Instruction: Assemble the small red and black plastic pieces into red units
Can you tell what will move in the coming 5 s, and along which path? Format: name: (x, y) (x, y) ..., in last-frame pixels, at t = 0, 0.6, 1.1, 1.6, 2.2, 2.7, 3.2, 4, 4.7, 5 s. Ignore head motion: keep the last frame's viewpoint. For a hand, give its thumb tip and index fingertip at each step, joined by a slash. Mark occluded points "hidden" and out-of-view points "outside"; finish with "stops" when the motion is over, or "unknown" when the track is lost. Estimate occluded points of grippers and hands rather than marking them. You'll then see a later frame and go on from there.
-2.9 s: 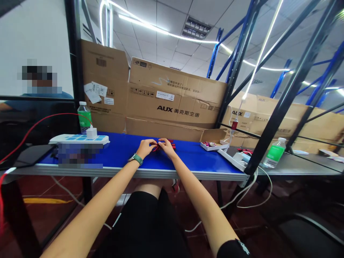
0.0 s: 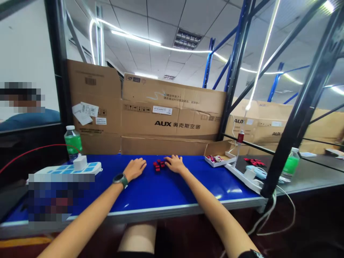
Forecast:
red strap with black buckles: (167, 162) (177, 153) (180, 155) (185, 173) stops
right hand: (167, 163)/(166, 160) (177, 154)/(178, 154) (180, 161)/(178, 161) (179, 169)/(177, 164) (184, 192)/(185, 181) (182, 194)/(183, 182) (182, 191)/(183, 178) stops

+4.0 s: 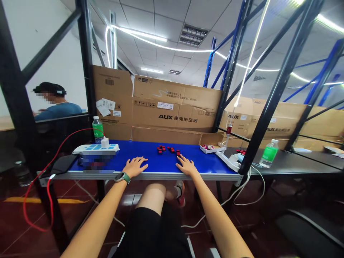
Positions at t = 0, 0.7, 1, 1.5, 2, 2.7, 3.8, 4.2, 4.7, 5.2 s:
red strap with black buckles: (171, 150) (171, 150) (171, 150) (171, 150) (165, 148) (163, 152) stops
red strap with black buckles: (159, 150) (159, 150) (156, 153) (152, 151) (149, 150) stops
left hand: (147, 165)/(147, 161) (155, 161)/(161, 156) (155, 158)/(158, 155) (154, 157)/(155, 153) (155, 157)/(157, 151) (162, 154)/(164, 151) (165, 155)/(163, 152) (165, 155)/(163, 152) (164, 155)/(162, 151) (161, 153)/(160, 150)
right hand: (176, 165)/(177, 158) (176, 165)/(178, 158) (176, 165)/(179, 159) (173, 155)/(174, 151) (172, 150)/(171, 147) (166, 150)/(165, 152) (164, 148)/(164, 151) (167, 146)/(166, 150) (166, 148)/(166, 151) (170, 148)/(170, 145)

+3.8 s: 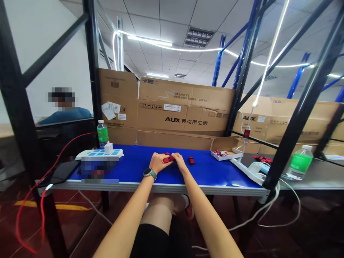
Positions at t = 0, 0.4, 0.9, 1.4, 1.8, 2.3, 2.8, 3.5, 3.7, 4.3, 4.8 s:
red strap with black buckles: (169, 159) (172, 158) (170, 158) (170, 160) (168, 160) (164, 156) (144, 157) (150, 161) stops
red strap with black buckles: (155, 156) (155, 156) (155, 156) (155, 156) (155, 156) (155, 156) (155, 156) (160, 161) (165, 157) (167, 159) (167, 160)
left hand: (173, 162)/(170, 158) (173, 162)/(170, 158) (171, 162)/(170, 157) (168, 159)/(167, 156) (166, 158)/(168, 159) (158, 151)/(159, 156) (134, 151)/(137, 151) (152, 160)/(152, 154) (159, 159)/(163, 150) (167, 162)/(169, 158) (170, 163)/(169, 160)
right hand: (172, 154)/(171, 157) (175, 152)/(174, 156) (173, 154)/(174, 157) (178, 153)/(178, 150) (166, 163)/(166, 158) (167, 162)/(168, 158) (176, 162)/(174, 155) (165, 164)/(164, 161) (172, 158)/(168, 155) (174, 157)/(171, 158) (171, 159)/(171, 160)

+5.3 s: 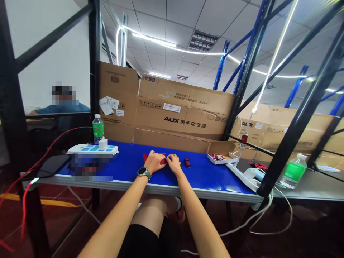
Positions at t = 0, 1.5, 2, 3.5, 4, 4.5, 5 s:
red strap with black buckles: (164, 161) (172, 158) (162, 158) (154, 162) (155, 172) stops
left hand: (167, 163)/(165, 160) (167, 162)/(165, 158) (162, 158)/(164, 156) (151, 155)/(151, 149) (154, 160)/(160, 158) (156, 161)/(164, 156) (163, 160)/(166, 156)
right hand: (168, 159)/(167, 159) (178, 152)/(175, 153) (162, 162)/(162, 156) (160, 162)/(158, 158) (162, 163)/(160, 157) (166, 161)/(165, 157) (167, 157)/(165, 157)

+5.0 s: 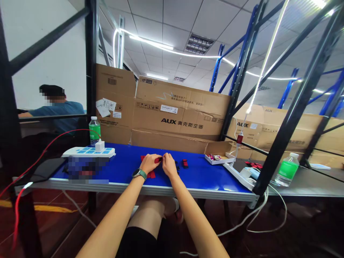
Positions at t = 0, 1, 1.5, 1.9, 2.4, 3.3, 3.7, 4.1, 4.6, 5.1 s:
red strap with black buckles: (159, 160) (161, 161) (169, 158) (160, 161) (152, 155) (155, 167) (152, 163) (149, 159) (146, 154) (146, 154)
red strap with black buckles: (185, 163) (185, 163) (185, 163) (185, 163) (185, 163) (185, 163) (185, 161) (177, 148) (162, 157) (161, 158)
left hand: (160, 161)/(164, 158) (162, 163)/(163, 159) (160, 161)/(162, 156) (159, 159)/(159, 158) (139, 149)/(140, 147) (153, 158)/(152, 156) (154, 163)/(155, 160) (149, 161)/(152, 155) (160, 162)/(164, 156) (160, 162)/(163, 158)
right hand: (165, 158)/(163, 158) (165, 157)/(165, 160) (178, 157)/(178, 152) (160, 163)/(160, 158) (167, 164)/(167, 161) (165, 158)/(163, 158) (188, 164)/(187, 161) (178, 151)/(178, 149) (162, 158)/(162, 156) (167, 157)/(166, 158)

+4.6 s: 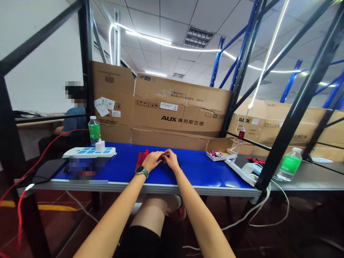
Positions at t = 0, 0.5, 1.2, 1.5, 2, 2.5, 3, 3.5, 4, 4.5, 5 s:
red strap with black buckles: (164, 156) (163, 157) (167, 154) (160, 156) (161, 156) (159, 160) (162, 158) (158, 154) (154, 150) (152, 153) (157, 149)
left hand: (161, 160)/(165, 155) (162, 160)/(164, 157) (161, 157)/(161, 153) (160, 158)/(161, 154) (160, 156)/(162, 152) (156, 154)/(158, 153) (161, 158)/(161, 158) (153, 152)/(154, 153) (141, 147)/(142, 147) (145, 146)/(145, 145) (146, 147)/(144, 146)
right hand: (164, 156)/(164, 154) (169, 156)/(167, 156) (176, 152)/(175, 149) (168, 158)/(169, 148) (161, 158)/(161, 154) (157, 164)/(157, 160) (165, 156)/(161, 155) (162, 158)/(161, 154) (172, 159)/(171, 153) (157, 164)/(157, 159) (168, 151)/(167, 152)

